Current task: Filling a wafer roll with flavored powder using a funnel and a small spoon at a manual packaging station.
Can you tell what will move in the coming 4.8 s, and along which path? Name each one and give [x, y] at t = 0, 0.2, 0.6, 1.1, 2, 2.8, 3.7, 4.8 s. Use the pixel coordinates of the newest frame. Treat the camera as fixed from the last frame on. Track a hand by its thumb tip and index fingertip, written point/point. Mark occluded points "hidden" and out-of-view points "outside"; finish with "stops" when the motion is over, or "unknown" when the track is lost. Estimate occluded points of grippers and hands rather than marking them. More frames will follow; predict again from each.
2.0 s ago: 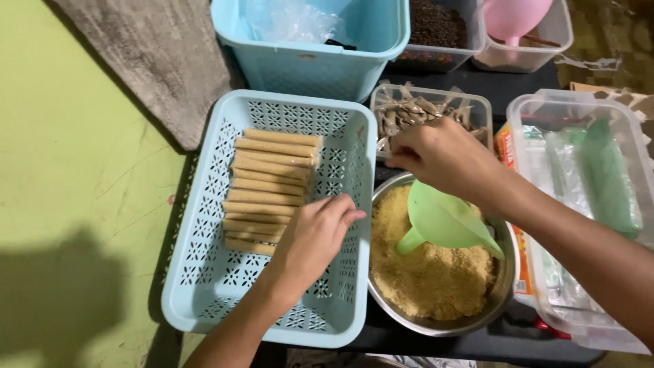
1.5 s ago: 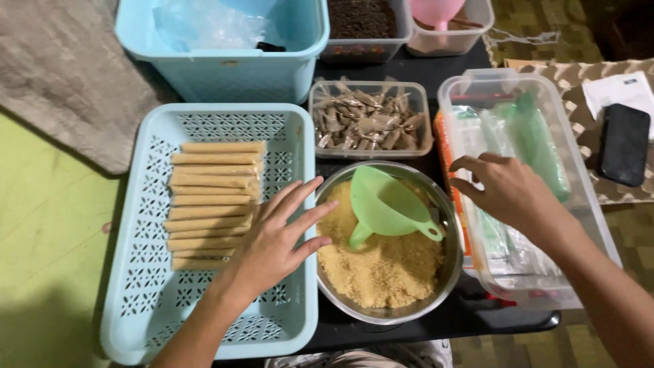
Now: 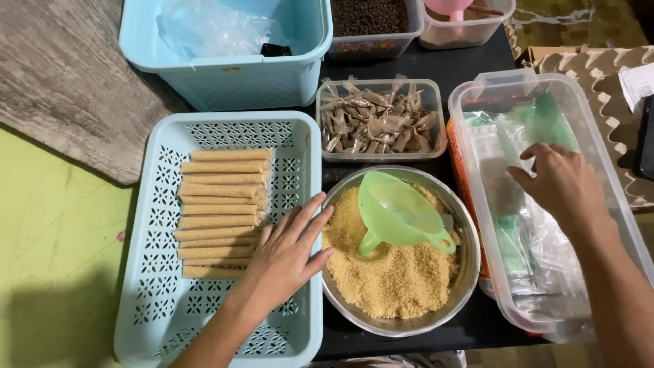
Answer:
narrow clear plastic sleeve: hidden hidden hidden [504, 185] [411, 222] [330, 228] [339, 222] [341, 229]
left hand: [334, 254]/[331, 206] [335, 255]/[331, 208] [335, 255]/[332, 208] [335, 256]/[332, 211] [334, 262]/[339, 247] [313, 239]/[309, 238] [303, 237]/[279, 231] [328, 246]/[337, 227]
right hand: [508, 173]/[529, 156] [512, 171]/[520, 171] [488, 179]/[493, 179] [492, 170]/[496, 169] [339, 244]/[341, 246] [347, 254]/[335, 204] [434, 217]/[438, 171] [359, 250]/[341, 217]

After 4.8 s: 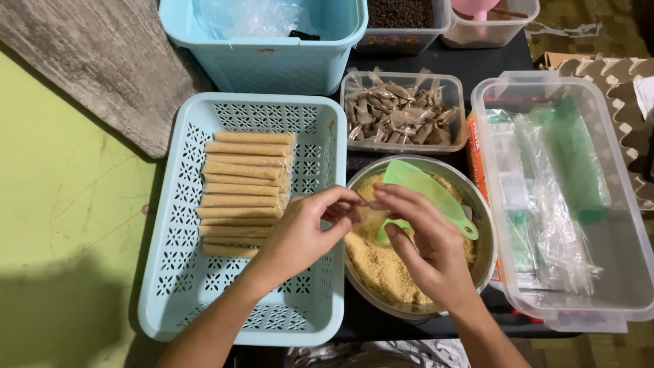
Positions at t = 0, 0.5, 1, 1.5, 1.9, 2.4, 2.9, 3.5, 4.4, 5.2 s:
green plastic funnel: [421, 191] [421, 191] [421, 191] [421, 191] [421, 191] [425, 194] [436, 185] [436, 183] [460, 180] [478, 181]
narrow clear plastic sleeve: [370, 208] [372, 221] [372, 220] [373, 220] [368, 216] stops
left hand: [355, 224]/[364, 206] [361, 231]/[370, 218] [365, 234]/[373, 211] [358, 229]/[370, 217] [364, 222]/[365, 217] [364, 228]/[365, 214] [362, 228]/[365, 213] [362, 227]/[364, 211] [361, 223]/[364, 212] [364, 226]/[367, 207]
right hand: [388, 227]/[374, 194] [374, 235]/[391, 206] [379, 224]/[386, 215] [382, 225]/[384, 216] [429, 227]/[436, 198] [418, 242]/[428, 238] [433, 226]/[439, 231] [434, 230]/[448, 219] [482, 226]/[508, 204] [501, 222]/[533, 197]

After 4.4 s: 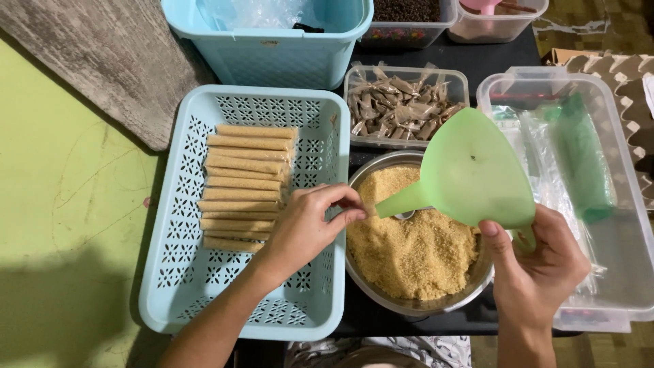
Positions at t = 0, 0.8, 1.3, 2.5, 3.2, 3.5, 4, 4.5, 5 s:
green plastic funnel: [470, 174] [489, 175] [478, 173] [479, 172] [482, 174] [484, 176] [474, 174] [463, 172] [444, 170]
narrow clear plastic sleeve: [368, 211] [372, 210] [371, 215] [372, 214] [373, 213] [373, 214] [372, 214] [367, 210] [353, 211]
right hand: [487, 223]/[513, 202] [506, 220]/[539, 195] [497, 223]/[528, 195] [500, 223]/[529, 200] [500, 226]/[530, 207] [502, 230]/[534, 209] [492, 220]/[525, 196] [483, 220]/[513, 198] [464, 221]/[490, 199]

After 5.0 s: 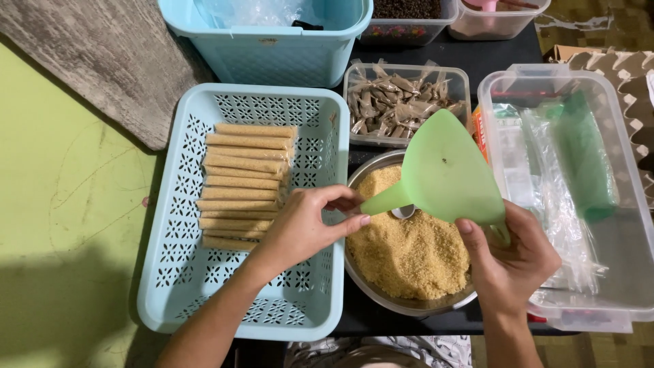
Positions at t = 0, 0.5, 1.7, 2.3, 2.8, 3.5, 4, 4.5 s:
green plastic funnel: [445, 172] [422, 176] [368, 191] [357, 194] [355, 198] [354, 206] stops
narrow clear plastic sleeve: [353, 211] [339, 209] [302, 233] [299, 242] stops
small gray measuring spoon: [404, 211] [404, 211] [404, 211] [404, 211] [419, 204] [406, 206] [431, 191] [437, 238]
left hand: [367, 225]/[367, 207] [360, 210]/[363, 187] [315, 223]/[318, 209] [303, 217]/[302, 211] [300, 217]/[296, 213] [294, 216]/[285, 205] [296, 214]/[296, 198] [290, 216]/[288, 193]
right hand: [465, 221]/[491, 199] [441, 227]/[462, 203] [374, 250]/[373, 237] [433, 224]/[426, 215] [444, 202]/[442, 200] [424, 201]/[419, 204] [460, 212]/[441, 191] [470, 273]/[436, 234]

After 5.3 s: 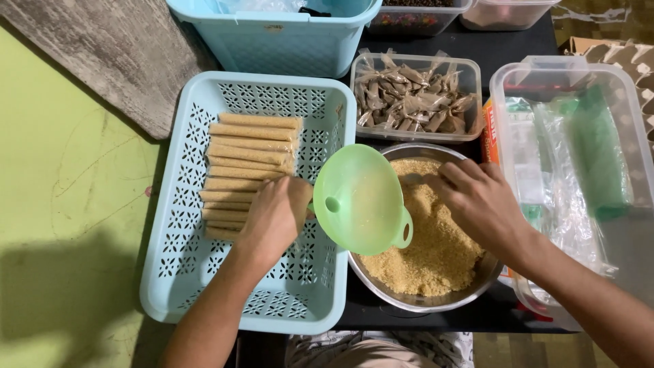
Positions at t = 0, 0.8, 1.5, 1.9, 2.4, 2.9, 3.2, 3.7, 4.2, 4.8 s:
small gray measuring spoon: [419, 179] [435, 191] [428, 186] [431, 169] [416, 208] [437, 184] [437, 189] [410, 182] [351, 185] [414, 188]
left hand: [313, 208]/[301, 209] [306, 208]/[304, 204] [305, 205]/[307, 217] [307, 203]/[310, 214] [303, 197]/[318, 215] [313, 203]/[310, 217] [309, 203]/[308, 219] [314, 202]/[312, 222] [308, 206]/[321, 212] [305, 204]/[323, 213]
right hand: [450, 188]/[431, 185] [460, 194]/[443, 182] [457, 189]/[436, 181] [448, 169]/[444, 159] [427, 213]/[422, 201] [460, 183]/[445, 179] [460, 189]/[444, 185] [440, 183]/[423, 175] [397, 180]/[380, 180] [430, 194]/[424, 192]

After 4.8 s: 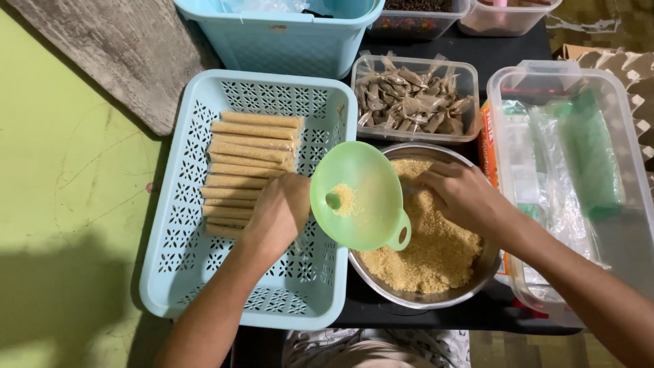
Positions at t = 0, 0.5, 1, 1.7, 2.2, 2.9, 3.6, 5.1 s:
green plastic funnel: [357, 196] [357, 196] [356, 195] [356, 197] [356, 195] [355, 196] [355, 195] [359, 171]
small gray measuring spoon: [413, 185] [423, 192] [435, 182] [346, 192] [423, 172] [419, 206] [431, 178] [478, 198]
left hand: [305, 201]/[322, 211] [308, 200]/[310, 218] [315, 197]/[312, 219] [308, 195]/[321, 212] [306, 198]/[321, 214] [304, 199]/[323, 211] [311, 198]/[310, 219] [333, 213]/[333, 201]
right hand: [427, 192]/[422, 191] [446, 191]/[435, 188] [460, 180]/[444, 180] [379, 184]/[364, 184] [448, 174]/[443, 172] [435, 214]/[426, 205] [455, 183]/[439, 179] [424, 202]/[411, 181]

